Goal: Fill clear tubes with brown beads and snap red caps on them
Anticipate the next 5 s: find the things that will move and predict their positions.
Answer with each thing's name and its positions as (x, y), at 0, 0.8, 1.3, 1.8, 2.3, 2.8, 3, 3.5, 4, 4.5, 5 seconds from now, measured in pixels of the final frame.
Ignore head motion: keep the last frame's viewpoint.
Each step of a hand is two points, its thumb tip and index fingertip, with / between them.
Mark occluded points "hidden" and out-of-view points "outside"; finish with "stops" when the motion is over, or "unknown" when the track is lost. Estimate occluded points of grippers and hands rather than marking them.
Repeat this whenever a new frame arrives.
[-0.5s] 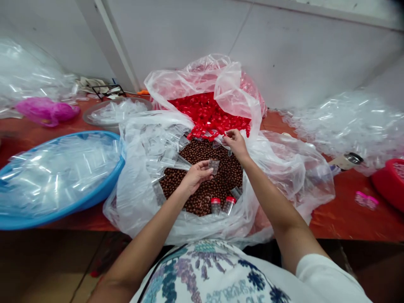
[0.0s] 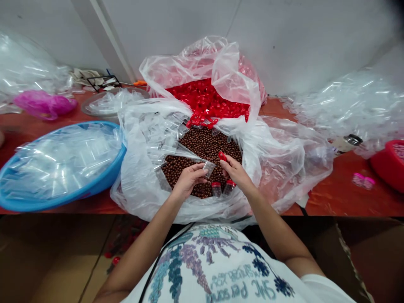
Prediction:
clear plastic tube: (208, 169) (211, 173) (212, 176) (205, 183) (207, 185) (209, 190) (211, 194) (218, 191) stops
red flip cap: (223, 157) (215, 166) (214, 168) (209, 175) (208, 175) (210, 181) (210, 184) (217, 184) stops
clear plastic tube: hidden hidden hidden hidden hidden hidden hidden hidden hidden (208, 124) (194, 171)
left hand: (209, 172)/(209, 165) (211, 179)/(211, 168) (212, 181)/(212, 169) (203, 167)/(209, 166) (204, 164)/(213, 166) (210, 172)/(217, 172) (207, 158)/(212, 154) (209, 160)/(213, 158) (213, 149)/(215, 142) (214, 133)/(219, 130) (199, 168)/(198, 167)
right hand: (220, 161)/(217, 159) (219, 169)/(213, 163) (214, 182)/(213, 166) (212, 188)/(216, 180) (204, 196)/(209, 170) (208, 199)/(210, 178) (213, 206)/(212, 183) (232, 152)/(227, 145) (222, 142)/(220, 139) (222, 154)/(218, 152) (227, 162)/(221, 160)

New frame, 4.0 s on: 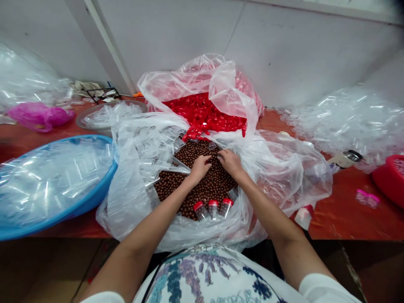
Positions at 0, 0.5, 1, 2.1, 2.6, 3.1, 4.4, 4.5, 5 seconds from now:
clear plastic tube: hidden (205, 138) (189, 189) (198, 189) (191, 190) (199, 192) (201, 210) (199, 207) (204, 211)
red flip cap: (203, 168) (203, 168) (203, 168) (203, 168) (196, 171) (201, 188) (201, 215) (202, 210) (204, 212)
left hand: (210, 164)/(213, 156) (211, 148)/(217, 144) (194, 187)/(193, 184) (200, 191)/(201, 184) (193, 192)/(193, 185) (201, 196)/(202, 187) (201, 193)/(207, 189) (197, 191)/(205, 186) (195, 189)/(211, 187)
right hand: (219, 157)/(217, 153) (219, 171)/(215, 168) (224, 180)/(218, 177) (219, 174)/(212, 171) (200, 175)/(199, 163) (211, 179)/(213, 176) (202, 223)/(200, 198) (204, 216)/(209, 190) (201, 225)/(207, 191)

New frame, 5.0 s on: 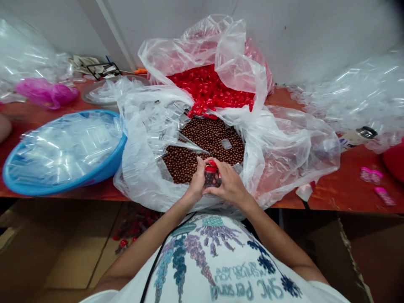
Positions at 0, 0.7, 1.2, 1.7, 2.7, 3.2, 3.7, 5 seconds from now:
clear plastic tube: (210, 178) (205, 179) (214, 180) (218, 177) hidden hidden hidden hidden
clear plastic tube: (226, 144) (226, 144) (226, 144) (226, 144) (226, 144) (223, 142) (211, 144) (201, 138)
left hand: (201, 158)/(216, 159) (203, 162)/(210, 159) (221, 182)/(213, 172) (228, 181)/(222, 166) unknown
right hand: (206, 189)/(212, 159) (212, 186)/(212, 163) (224, 188)/(222, 170) (219, 190)/(229, 166) (198, 176)/(192, 170) (225, 146)/(224, 142) (217, 146)/(214, 145) (209, 123)/(208, 121)

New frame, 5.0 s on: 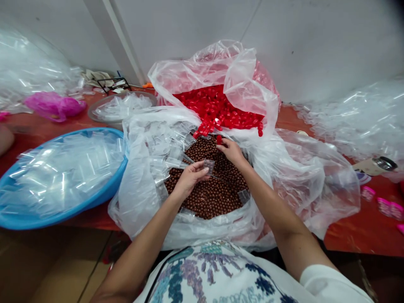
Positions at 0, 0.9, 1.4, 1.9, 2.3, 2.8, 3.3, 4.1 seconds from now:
clear plastic tube: (208, 166) (217, 187) (219, 189) (218, 193) (220, 193) (217, 198) (211, 205) (208, 210)
red flip cap: (219, 141) (216, 178) (214, 179) (216, 180) (215, 180) (213, 185) (211, 195) (214, 208)
left hand: (210, 170)/(211, 162) (220, 191)/(221, 183) (220, 193)/(221, 184) (220, 193)/(220, 183) (218, 194)/(220, 182) (209, 182)/(218, 183) (210, 189)/(219, 187) (220, 208)/(221, 212)
right hand: (217, 147)/(215, 143) (218, 191)/(217, 175) (217, 197)/(217, 178) (225, 184)/(218, 176) (225, 184)/(219, 177) (212, 206)/(215, 182) (210, 214)/(213, 186) (243, 201)/(244, 195)

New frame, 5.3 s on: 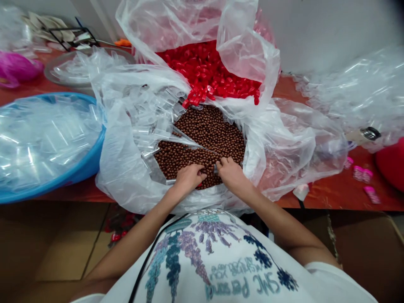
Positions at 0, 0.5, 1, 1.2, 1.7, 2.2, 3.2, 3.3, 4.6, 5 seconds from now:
clear plastic tube: (217, 168) (206, 160) (213, 163) (209, 162) (202, 152) (190, 151) (203, 158) (203, 162) (208, 181) (203, 185)
red flip cap: hidden hidden hidden hidden hidden (197, 104) (210, 147) (210, 149) (205, 167) (204, 174)
red flip cap: hidden hidden hidden hidden hidden hidden (216, 158) (216, 160) (209, 146) (209, 146)
left hand: (206, 175)/(206, 170) (200, 169)/(203, 158) (197, 164)/(203, 157) (194, 162)/(200, 154) (201, 158)/(202, 147) (192, 150)/(193, 146) (205, 162)/(206, 153) (206, 165)/(207, 156) (199, 162)/(213, 168) (205, 169)/(211, 173)
right hand: (221, 169)/(218, 167) (203, 166)/(204, 156) (219, 165)/(216, 164) (206, 167)/(205, 157) (208, 152)/(206, 149) (202, 111)/(198, 109) (218, 152)/(215, 144) (219, 155)/(216, 148) (206, 188)/(208, 167) (204, 194)/(208, 168)

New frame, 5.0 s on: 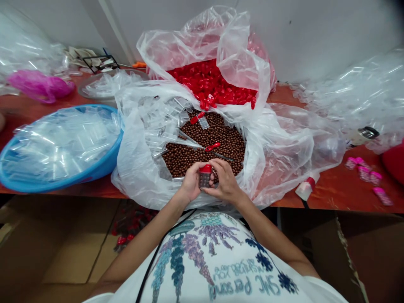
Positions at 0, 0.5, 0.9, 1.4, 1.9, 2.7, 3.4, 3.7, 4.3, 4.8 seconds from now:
clear plastic tube: (205, 178) (210, 179) (214, 174) stops
red flip cap: (213, 146) (213, 146) (213, 146) (213, 146) (213, 146) (213, 146) (213, 146) (203, 160) (216, 143) (204, 151)
clear plastic tube: (204, 123) (204, 123) (204, 123) (197, 129) (193, 149) (193, 162) (196, 147) (195, 149) (205, 161) (205, 163)
red flip cap: (197, 118) (197, 118) (197, 118) (180, 124) (182, 134) stops
left hand: (206, 164)/(212, 168) (209, 159)/(210, 159) (203, 138)/(203, 134) (199, 124)/(196, 124) (195, 148)/(193, 144) (197, 159)/(199, 156) (197, 146)/(199, 142) (197, 151)/(199, 145) (207, 162)/(210, 156) (208, 164)/(211, 158)
right hand: (206, 188)/(209, 163) (209, 191)/(210, 167) (211, 136)/(209, 136) (201, 135)/(200, 129) (231, 147)/(226, 143) (210, 142)/(207, 138) (208, 146)/(205, 141) (206, 163)/(204, 158) (217, 149)/(215, 144) (208, 166)/(206, 151)

